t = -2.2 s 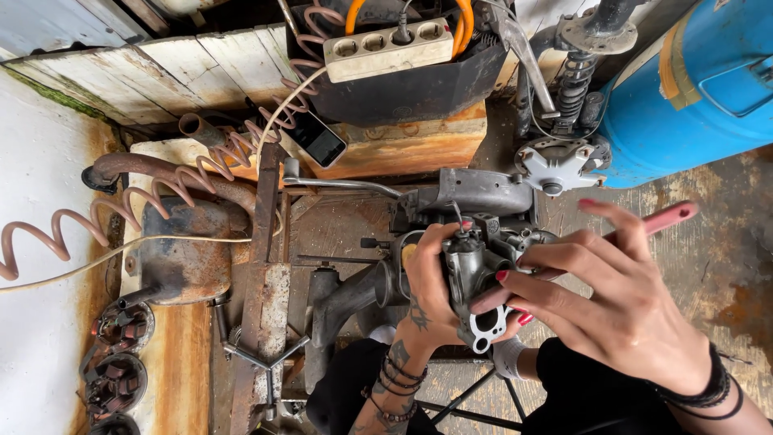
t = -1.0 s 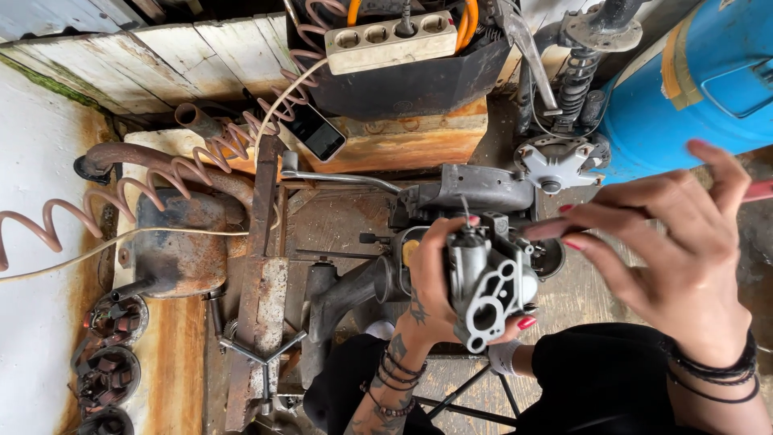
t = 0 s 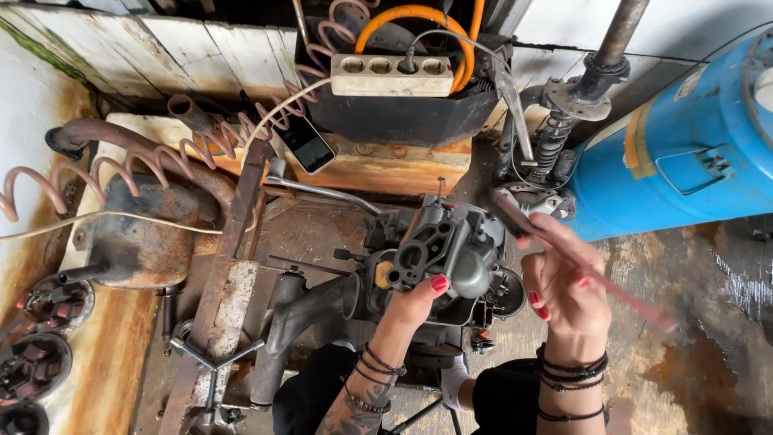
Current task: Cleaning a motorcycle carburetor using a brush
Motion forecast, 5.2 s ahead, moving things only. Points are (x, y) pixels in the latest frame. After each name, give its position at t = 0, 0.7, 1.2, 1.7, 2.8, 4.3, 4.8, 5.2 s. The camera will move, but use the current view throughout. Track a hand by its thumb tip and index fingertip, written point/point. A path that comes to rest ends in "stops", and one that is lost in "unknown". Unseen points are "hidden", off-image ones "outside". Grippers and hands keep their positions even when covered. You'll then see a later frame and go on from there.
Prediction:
gray metal carburetor: (441, 251) (466, 261) (475, 275) (484, 265) (457, 266) (434, 247) (440, 252) (443, 254)
pink long-handled brush: (580, 260) (585, 251) (594, 249) (571, 256) (618, 264) (571, 333) (562, 328) (569, 331)
left hand: (458, 270)/(442, 217) (415, 261)/(459, 250) (452, 306)/(492, 199) (475, 287)/(494, 209) (425, 260)/(475, 215) (408, 257)/(433, 195) (417, 261)/(441, 199) (420, 263)/(443, 204)
right hand: (576, 275)/(540, 216) (574, 254)/(567, 250) (594, 242)/(585, 254) (585, 246)/(562, 262) (610, 263)/(602, 269) (530, 330)/(551, 329) (523, 327)/(547, 330) (526, 321)/(561, 335)

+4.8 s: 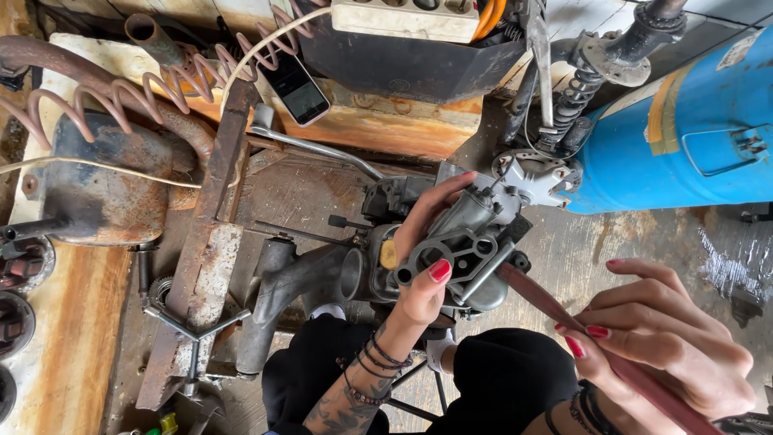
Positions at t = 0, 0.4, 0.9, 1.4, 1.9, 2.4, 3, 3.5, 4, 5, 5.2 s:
gray metal carburetor: (467, 248) (470, 249) (474, 241) (473, 244) (468, 255) (454, 251) (459, 253) (462, 262) (444, 260) (441, 262) (437, 255)
pink long-handled brush: (610, 350) (619, 354) (621, 259) (570, 268) (612, 207) (580, 205) (672, 253) (645, 227) (610, 209) (608, 226) (628, 251)
left hand: (442, 261)/(469, 179) (445, 262)/(470, 185) (448, 258)/(485, 172) (462, 251)/(493, 184) (446, 258)/(492, 192) (420, 215)/(489, 181) (424, 214)/(484, 194) (443, 249)/(495, 196) (408, 208)/(497, 204) (409, 213)/(500, 208) (401, 207)/(486, 202)
right hand: (561, 343)/(590, 349) (566, 338)/(607, 356) (643, 264)/(608, 263) (555, 272)/(536, 270) (611, 201)/(578, 218) (601, 186)/(566, 209) (639, 266)/(621, 264) (611, 250)/(584, 253) (633, 201)/(599, 210) (623, 230)/(591, 235) (623, 270)/(601, 256)

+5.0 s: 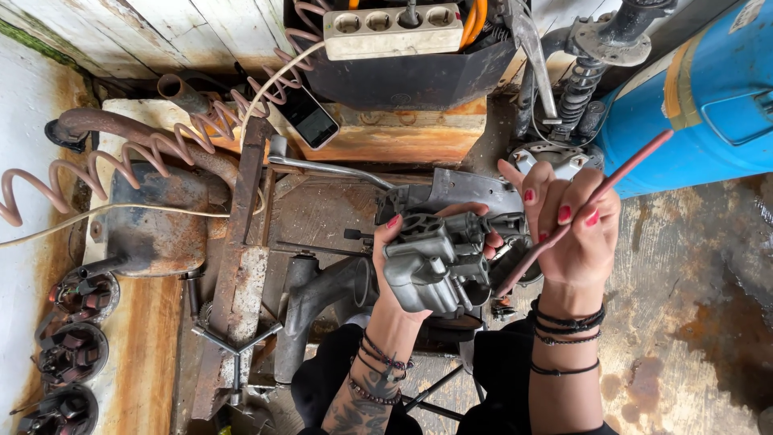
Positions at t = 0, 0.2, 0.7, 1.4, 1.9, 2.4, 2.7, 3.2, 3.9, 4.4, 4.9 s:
gray metal carburetor: (435, 262) (430, 255) (426, 245) (417, 248) (419, 251) (424, 264) (429, 274) (434, 272) (441, 277) (450, 285) (470, 278)
pink long-handled brush: (582, 211) (599, 233) (574, 206) (546, 212) (548, 189) (550, 201) (551, 199) (563, 189) (580, 205) (594, 198) (625, 203)
left hand: (399, 219)/(486, 205) (392, 214)/(470, 201) (377, 220)/(444, 181) (369, 220)/(441, 186) (377, 217)/(437, 194) (381, 230)/(444, 216) (384, 234)/(453, 222) (396, 255)/(463, 224) (409, 230)/(475, 237) (420, 242)/(485, 252) (446, 234)/(489, 232)
right hand: (595, 214)/(570, 221) (592, 252)/(578, 241) (524, 218)/(525, 219) (536, 212)/(521, 223) (551, 183)/(534, 199) (560, 194)/(535, 206) (566, 189)/(541, 203) (584, 178)/(557, 193) (604, 200)/(574, 214) (622, 180)/(591, 197) (619, 221)/(592, 235)

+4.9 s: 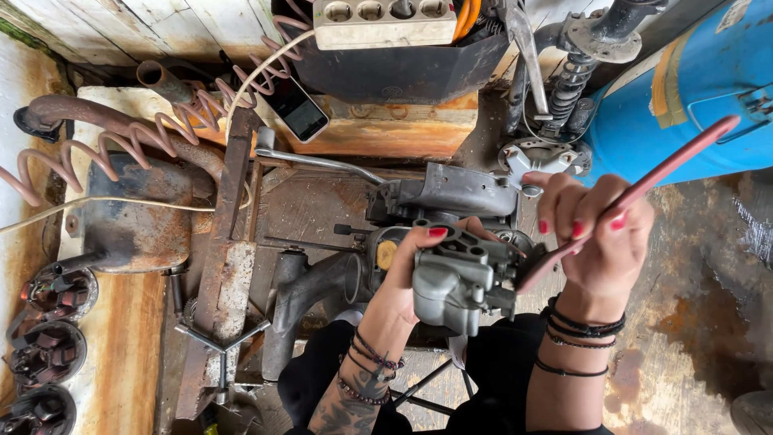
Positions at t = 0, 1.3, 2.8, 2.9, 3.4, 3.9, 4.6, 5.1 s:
gray metal carburetor: (464, 275) (453, 276) (468, 291) (467, 293) (468, 291) (460, 286) (441, 279) (440, 278)
pink long-handled brush: (622, 202) (634, 225) (588, 206) (606, 194) (618, 207) (651, 220) (637, 246) (638, 242)
left hand: (440, 231)/(483, 230) (427, 239)/(472, 240) (448, 266)/(491, 261) (448, 268)/(491, 261) (452, 264)/(492, 263) (435, 254)/(476, 255) (413, 246)/(457, 249) (412, 247)/(458, 249)
right hand: (615, 220)/(588, 233) (601, 254)/(570, 259) (590, 199)/(564, 234) (615, 178)/(583, 209) (605, 215)/(589, 239) (636, 240)/(596, 248) (636, 263)/(592, 258) (669, 248)/(622, 246)

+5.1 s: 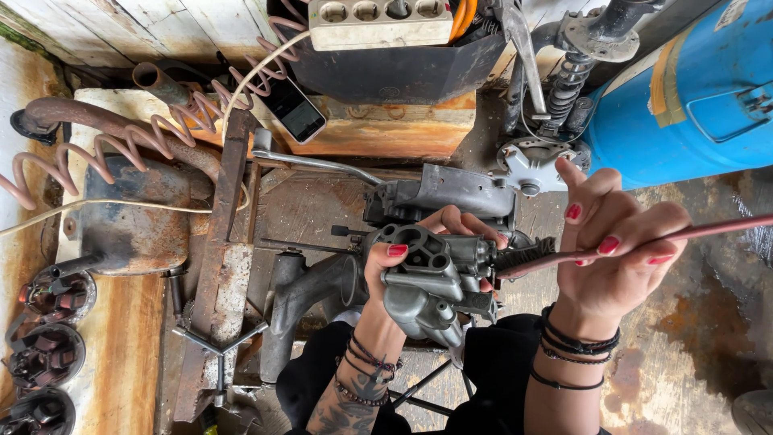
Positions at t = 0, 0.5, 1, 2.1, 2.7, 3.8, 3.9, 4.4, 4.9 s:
gray metal carburetor: (435, 280) (435, 280) (461, 287) (479, 271) (498, 277) (435, 243) (435, 247) (444, 250) (444, 251)
pink long-handled brush: (634, 244) (631, 250) (621, 213) (575, 225) (615, 222) (547, 249) (560, 217) (557, 224) (559, 258)
left hand: (407, 250)/(453, 251) (410, 249)/(452, 251) (446, 274)/(473, 249) (490, 360)/(457, 170) (524, 332)/(488, 208) (472, 277)/(405, 190) (477, 279)/(409, 193) (475, 276)/(418, 195) (475, 285)/(420, 197)
right hand: (664, 250)/(618, 247) (665, 261)/(620, 252) (610, 217)/(607, 209) (610, 217)/(588, 215) (647, 217)/(622, 208) (561, 256)/(541, 251) (575, 215)/(562, 212) (573, 220)/(549, 226) (589, 279)/(552, 267)

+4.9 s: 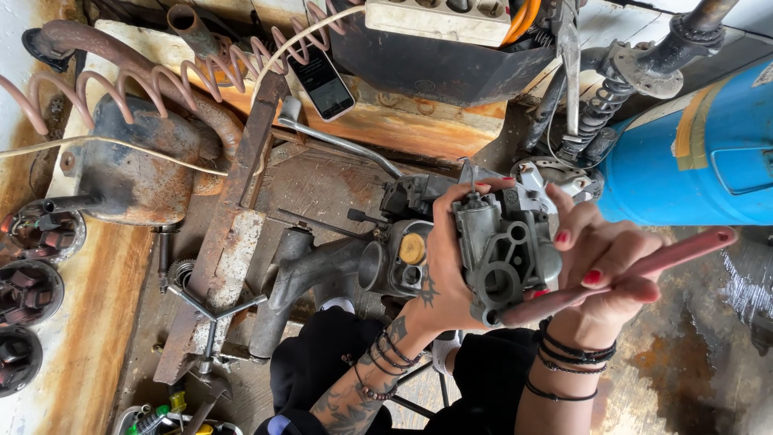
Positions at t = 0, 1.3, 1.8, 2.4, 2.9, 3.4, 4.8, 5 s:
pink long-handled brush: (616, 278) (613, 258) (623, 223) (605, 231) (609, 267) (598, 248) (613, 241) (601, 229)
left hand: (531, 291)/(484, 193) (545, 290)/(481, 187) (534, 286)/(475, 186) (532, 282)/(471, 184) (531, 291)/(477, 188) (527, 283)/(467, 185) (533, 281)/(473, 186) (530, 279)/(474, 183)
right hand: (651, 304)/(602, 286) (641, 282)/(602, 264) (669, 240)/(626, 229) (648, 234)/(596, 239) (651, 264)/(595, 282) (645, 248)/(596, 250) (656, 237)/(607, 248) (637, 230)/(600, 228)

